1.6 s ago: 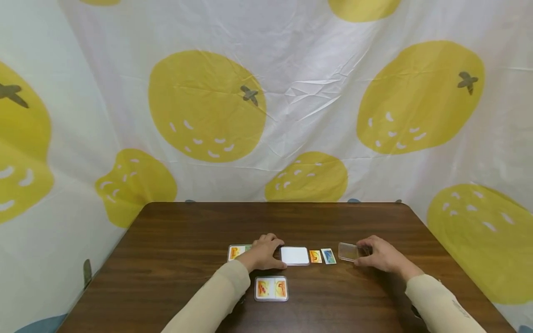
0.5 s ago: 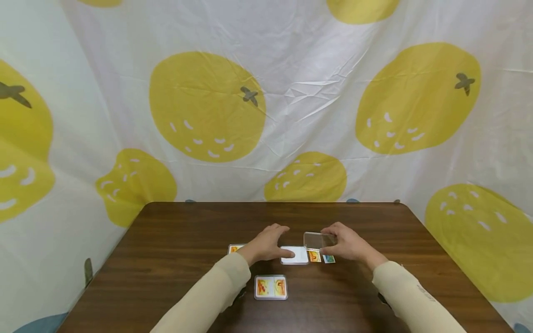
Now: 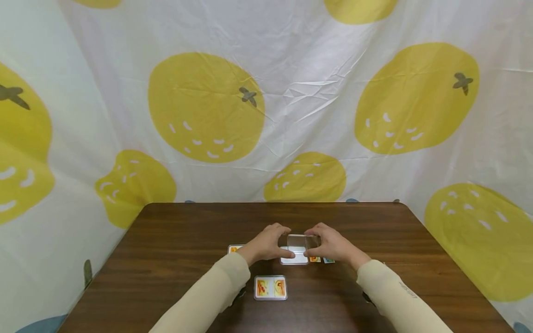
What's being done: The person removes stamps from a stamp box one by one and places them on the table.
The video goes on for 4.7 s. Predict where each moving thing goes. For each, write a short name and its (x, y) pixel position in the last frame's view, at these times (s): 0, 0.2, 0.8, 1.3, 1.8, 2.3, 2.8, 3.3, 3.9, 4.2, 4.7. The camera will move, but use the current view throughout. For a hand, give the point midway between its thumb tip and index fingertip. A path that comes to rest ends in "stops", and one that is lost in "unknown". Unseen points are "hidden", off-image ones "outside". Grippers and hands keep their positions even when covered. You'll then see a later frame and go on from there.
clear plastic stamp box lid: (301, 242) (299, 243) (296, 244) (294, 247) (293, 250) (293, 253) stops
left hand: (294, 238) (293, 240) (290, 241) (287, 243) (286, 246) (286, 249) stops
right hand: (305, 239) (302, 240) (302, 240) (301, 243) (301, 246) (301, 249) stops

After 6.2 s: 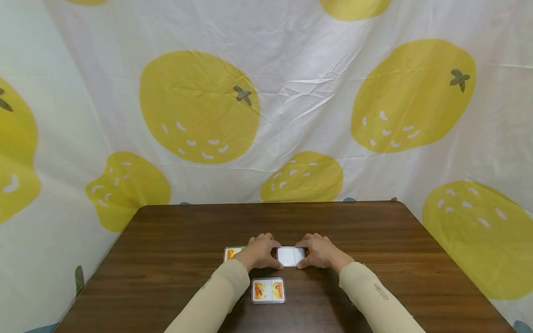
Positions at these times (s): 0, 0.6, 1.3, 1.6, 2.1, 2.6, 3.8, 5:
left hand: (284, 252) (284, 252) (281, 246) (277, 241) (267, 235) (258, 239) (255, 260) (259, 283)
right hand: (298, 252) (298, 252) (300, 241) (302, 232) (302, 232) (300, 238) (283, 262) (274, 282)

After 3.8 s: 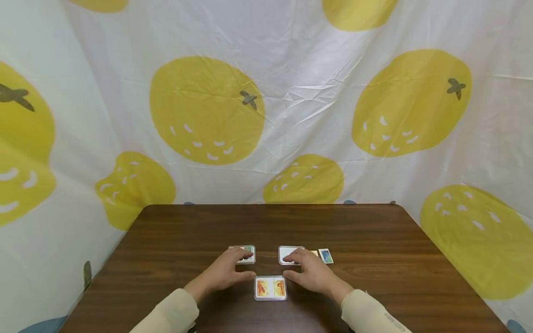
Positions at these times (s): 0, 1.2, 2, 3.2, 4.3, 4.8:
left hand: (258, 258) (262, 280) stops
right hand: (285, 261) (276, 280) stops

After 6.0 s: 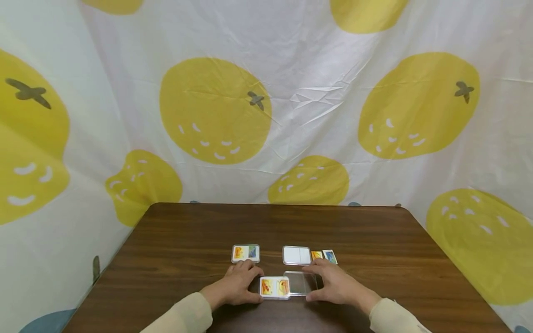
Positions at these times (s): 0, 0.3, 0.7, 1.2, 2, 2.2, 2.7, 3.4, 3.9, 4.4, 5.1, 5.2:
clear plastic stamp box lid: (301, 283) (311, 286) (327, 286) (338, 286) (346, 288) stops
right hand: (304, 277) (313, 279) (328, 279) (339, 280) (346, 282) (346, 282) (344, 277) (319, 258) (301, 258) (289, 267) (287, 274) (288, 274)

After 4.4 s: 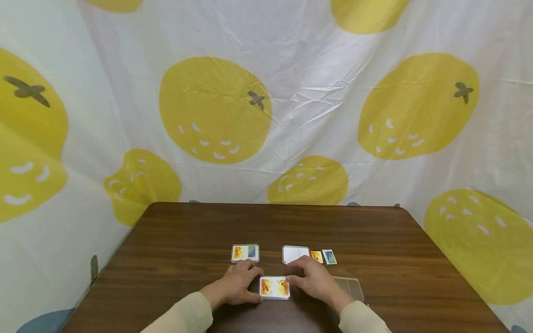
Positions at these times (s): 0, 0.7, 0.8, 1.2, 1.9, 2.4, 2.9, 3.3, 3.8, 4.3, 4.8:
yellow and orange stamp: (283, 288) (284, 288) (283, 288) (284, 288) (283, 284) (284, 283) (284, 282) (285, 281) (287, 277) (294, 277) (299, 284)
right hand: (288, 267) (287, 273) (287, 274) (287, 275) (287, 276) (288, 274) (289, 271) (290, 271) (293, 269) (300, 269) (304, 273)

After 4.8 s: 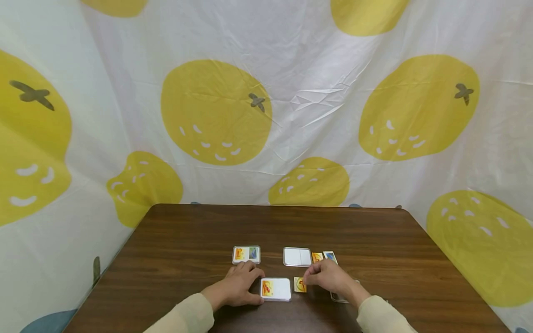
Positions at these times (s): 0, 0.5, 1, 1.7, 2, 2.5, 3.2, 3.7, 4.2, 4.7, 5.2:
right hand: (304, 274) (304, 277) (304, 277) (303, 277) (301, 275) (293, 270) (284, 271) (277, 272) stops

